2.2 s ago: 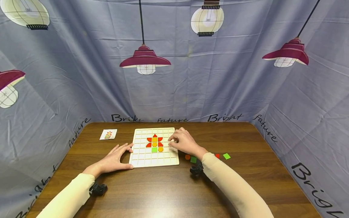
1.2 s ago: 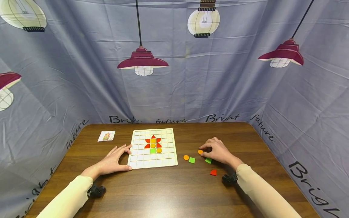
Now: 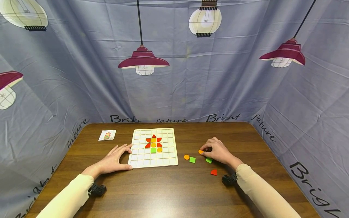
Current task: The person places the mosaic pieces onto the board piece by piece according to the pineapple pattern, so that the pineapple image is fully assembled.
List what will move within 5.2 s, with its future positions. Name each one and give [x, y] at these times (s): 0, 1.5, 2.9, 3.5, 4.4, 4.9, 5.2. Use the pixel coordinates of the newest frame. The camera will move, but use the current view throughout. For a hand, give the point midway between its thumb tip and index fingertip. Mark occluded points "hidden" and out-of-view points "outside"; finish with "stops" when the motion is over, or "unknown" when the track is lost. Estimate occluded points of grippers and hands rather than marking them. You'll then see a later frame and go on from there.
orange round mosaic piece: [201, 152] [159, 148] [147, 151] stops
right hand: [204, 153] [162, 149] [150, 151] [160, 143] [194, 140] [209, 145] [214, 148]

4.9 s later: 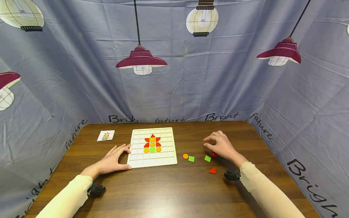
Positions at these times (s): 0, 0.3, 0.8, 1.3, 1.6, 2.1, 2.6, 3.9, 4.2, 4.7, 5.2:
orange round mosaic piece: [185, 156] [185, 156] [185, 156] [186, 156] [185, 154] [185, 154] [185, 154] [153, 156] stops
right hand: [207, 144] [212, 147] [201, 157] [189, 157] [188, 156] [188, 156] [188, 156] [157, 156] stops

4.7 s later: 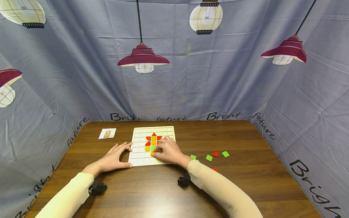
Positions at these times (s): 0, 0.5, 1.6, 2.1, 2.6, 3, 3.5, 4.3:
right hand: [157, 155] [156, 155] [194, 142] [225, 150] [233, 157] [231, 156] stops

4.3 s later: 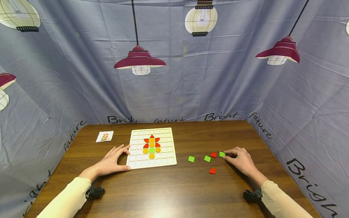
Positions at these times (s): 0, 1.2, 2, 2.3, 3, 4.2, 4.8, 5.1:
green square mosaic piece: [222, 154] [222, 154] [214, 149] [187, 148] [159, 155] stops
right hand: [228, 155] [228, 156] [220, 151] [193, 149] [164, 155] [166, 153] [202, 150] [212, 155]

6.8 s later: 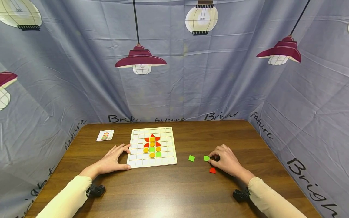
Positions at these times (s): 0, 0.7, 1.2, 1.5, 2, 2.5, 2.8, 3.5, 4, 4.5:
green square mosaic piece: [207, 158] [188, 150] [159, 151] [152, 154] [146, 155] stops
right hand: [213, 160] [193, 152] [165, 151] [157, 154] [151, 156] [152, 155] [152, 155] [179, 141] [201, 145] [218, 154]

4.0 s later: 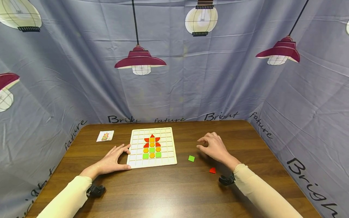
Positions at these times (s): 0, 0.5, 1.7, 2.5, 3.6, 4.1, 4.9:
red quarter-circle mosaic piece: [214, 154] [214, 154] [213, 153] [213, 155] [196, 152] [167, 160] [159, 160]
right hand: [201, 145] [218, 154] [215, 155] [217, 157] [200, 154] [171, 161] [163, 162]

